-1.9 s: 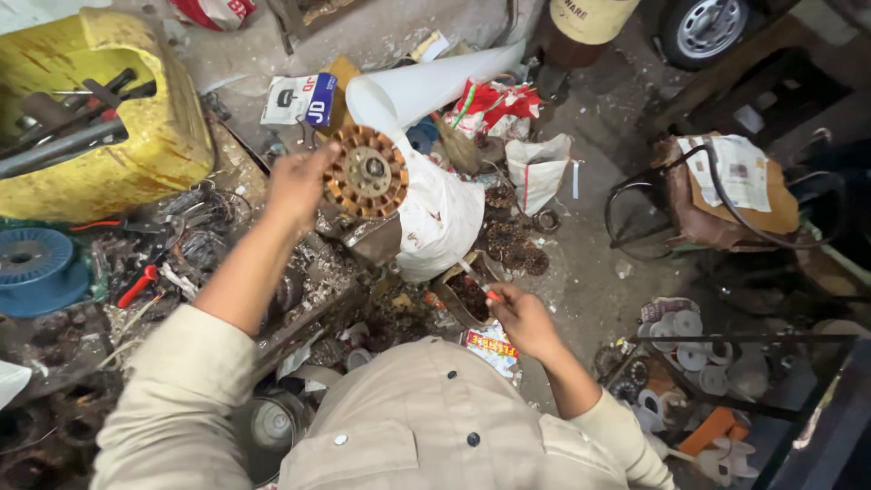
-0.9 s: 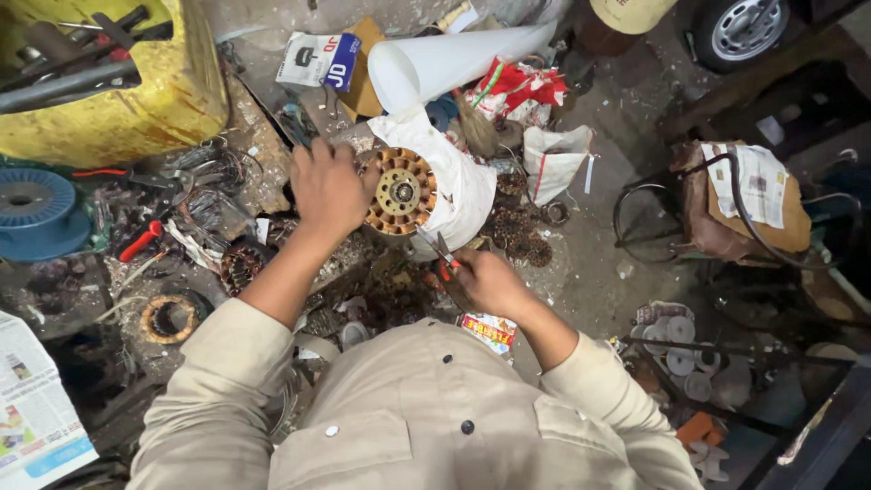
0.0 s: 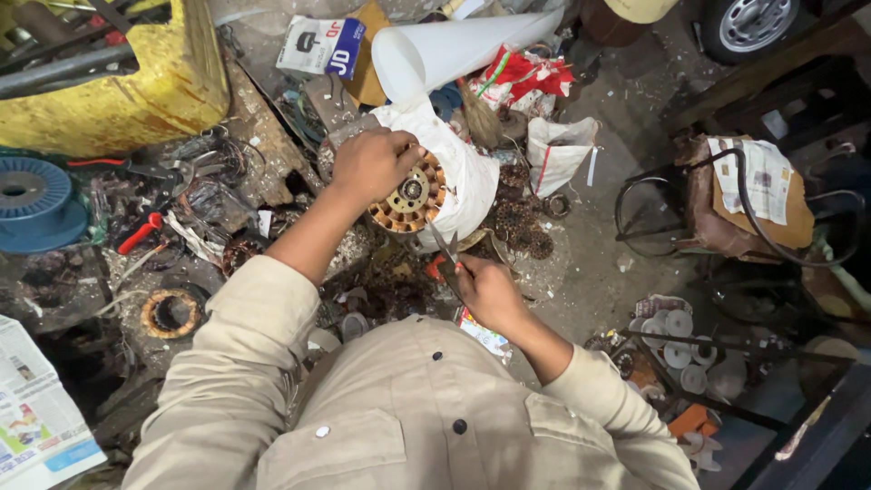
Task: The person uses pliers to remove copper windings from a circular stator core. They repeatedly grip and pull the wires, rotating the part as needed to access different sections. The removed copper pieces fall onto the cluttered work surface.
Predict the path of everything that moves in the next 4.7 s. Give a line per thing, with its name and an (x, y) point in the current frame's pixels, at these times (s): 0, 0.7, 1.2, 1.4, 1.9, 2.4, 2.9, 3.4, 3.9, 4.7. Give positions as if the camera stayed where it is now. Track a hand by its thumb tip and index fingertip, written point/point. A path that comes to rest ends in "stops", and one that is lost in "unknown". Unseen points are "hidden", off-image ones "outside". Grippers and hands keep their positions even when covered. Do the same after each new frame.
red-handled long-nose pliers: (449, 257) (429, 247) (449, 252) (455, 247) (441, 243) (489, 285) (512, 307) (453, 266) (456, 259) (440, 249)
right hand: (458, 269)/(452, 264) (441, 230)/(453, 247) (453, 272)/(435, 265) (480, 292)/(446, 259) (455, 286)/(449, 269) (490, 300)/(490, 295) (520, 344)/(504, 323) (475, 315)/(447, 286) (479, 302)/(455, 278) (440, 283)/(439, 279)

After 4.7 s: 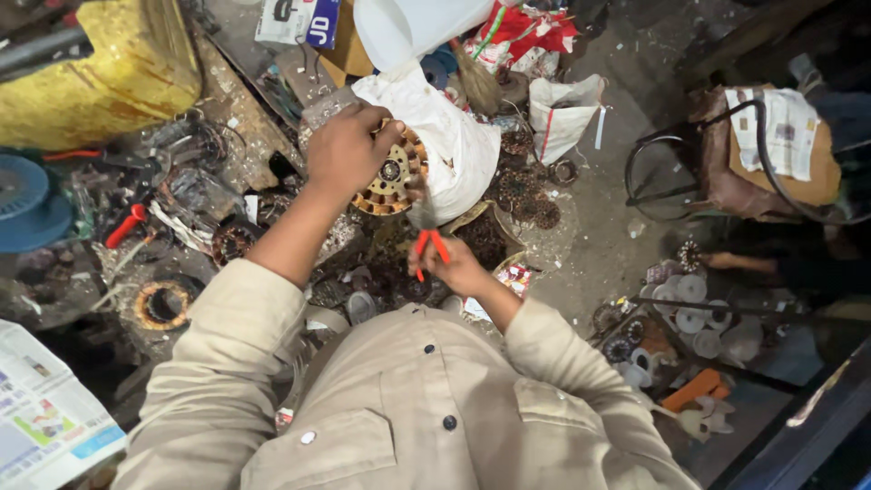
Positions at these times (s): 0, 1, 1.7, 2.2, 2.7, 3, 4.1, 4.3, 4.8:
red-handled long-nose pliers: (429, 231) (446, 244) (443, 243) (431, 227) (454, 256) (519, 275) (438, 227) (412, 219) (434, 252)
right hand: (430, 266)/(428, 263) (468, 295)/(442, 268) (467, 289)/(441, 263) (448, 255)/(431, 245) (457, 271)/(456, 270) (520, 305)/(514, 292) (451, 258)/(437, 245) (438, 262)/(428, 256) (449, 269)/(438, 262)

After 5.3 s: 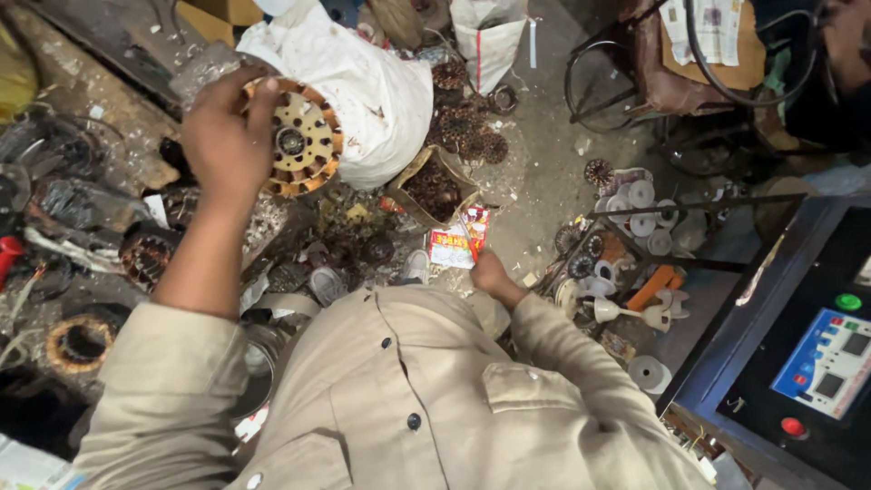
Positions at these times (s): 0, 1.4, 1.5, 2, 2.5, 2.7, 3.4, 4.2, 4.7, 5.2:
red-handled long-nose pliers: (471, 242) (363, 198) (360, 214) (466, 235) (423, 230) (383, 221) (366, 196) (466, 239) (398, 221) (368, 182)
left hand: (270, 83)/(258, 70) (301, 93)/(285, 91) (301, 94)/(285, 90) (280, 78)/(265, 69) (303, 91)/(287, 84) (298, 91)/(282, 84) (306, 99)/(290, 92) (280, 83)/(259, 67) (287, 77)/(279, 72) (290, 89)/(282, 84)
right hand: (471, 268)/(471, 262) (381, 235)/(375, 233) (372, 242)/(374, 240) (464, 246)/(458, 241) (445, 269)/(422, 252) (413, 267)/(380, 247) (389, 230)/(379, 227) (471, 262)/(466, 254) (429, 266)/(397, 242) (399, 209)/(376, 204)

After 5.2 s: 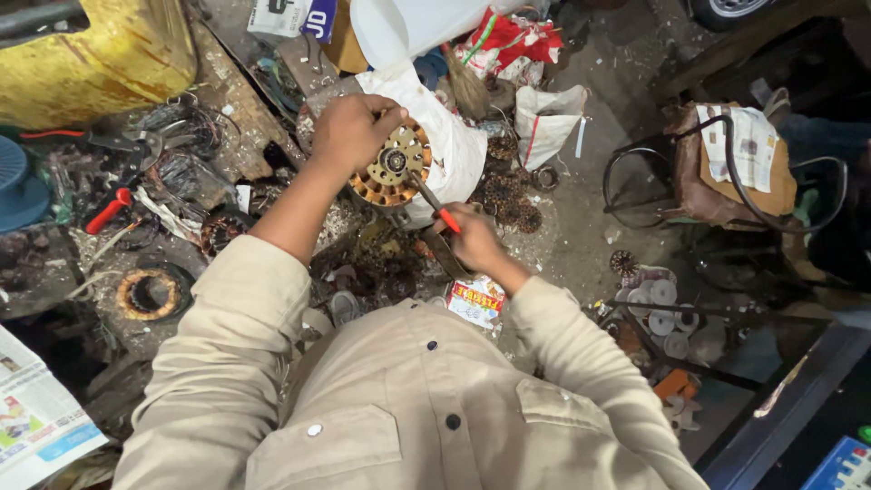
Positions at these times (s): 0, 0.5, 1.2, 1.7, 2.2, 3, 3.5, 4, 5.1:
red-handled long-nose pliers: (438, 208) (435, 251) (467, 261) (441, 222) (431, 226) (482, 252) (452, 226) (442, 219) (444, 217)
right hand: (459, 238)/(441, 229) (447, 258)/(449, 255) (487, 308)/(467, 274) (454, 262)/(437, 237) (431, 255)/(428, 255) (502, 297)/(492, 262) (469, 257)/(473, 227) (457, 249)/(463, 225) (447, 251)/(445, 239)

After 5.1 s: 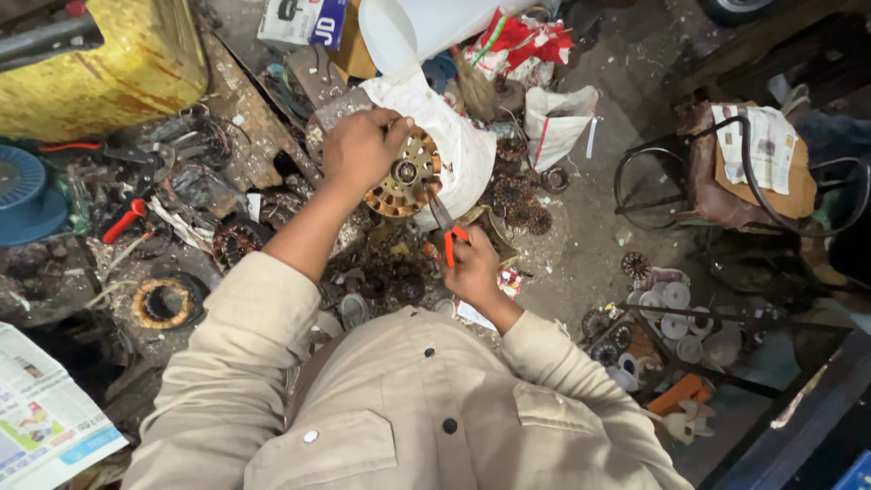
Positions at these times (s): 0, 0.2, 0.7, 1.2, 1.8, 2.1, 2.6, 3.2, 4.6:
red-handled long-nose pliers: (446, 227) (487, 248) (519, 333) (469, 243) (458, 227) (454, 227) (437, 216) (505, 253) (453, 248)
left hand: (409, 127)/(399, 126) (407, 128)/(397, 127) (386, 118)/(378, 117) (400, 114)/(389, 113) (408, 128)/(401, 128) (405, 128)/(401, 130) (403, 127)/(399, 129) (406, 125)/(399, 127) (416, 130)/(409, 127)
right hand: (449, 261)/(447, 249) (470, 264)/(474, 262) (510, 330)/(511, 328) (491, 282)/(476, 253) (475, 255)/(475, 233) (460, 253)/(462, 231) (438, 249)/(437, 241) (491, 263)/(485, 258) (460, 282)/(447, 264)

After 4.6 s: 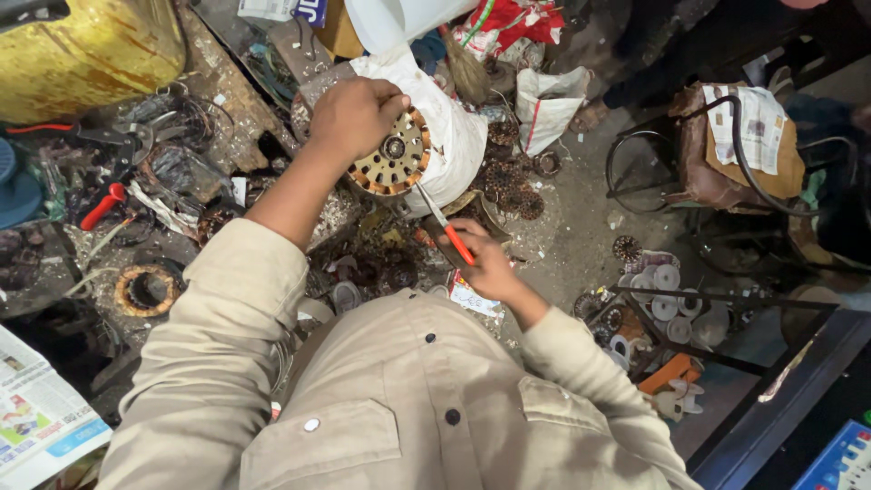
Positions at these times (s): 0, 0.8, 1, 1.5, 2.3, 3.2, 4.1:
red-handled long-nose pliers: (445, 226) (434, 212) (435, 230) (432, 209) (438, 223) (432, 210) (468, 249)
right hand: (453, 261)/(439, 242) (438, 240)/(435, 236) (431, 235)/(435, 235) (430, 228)/(428, 226) (455, 260)/(440, 232) (428, 247)/(426, 241) (460, 258)/(461, 249)

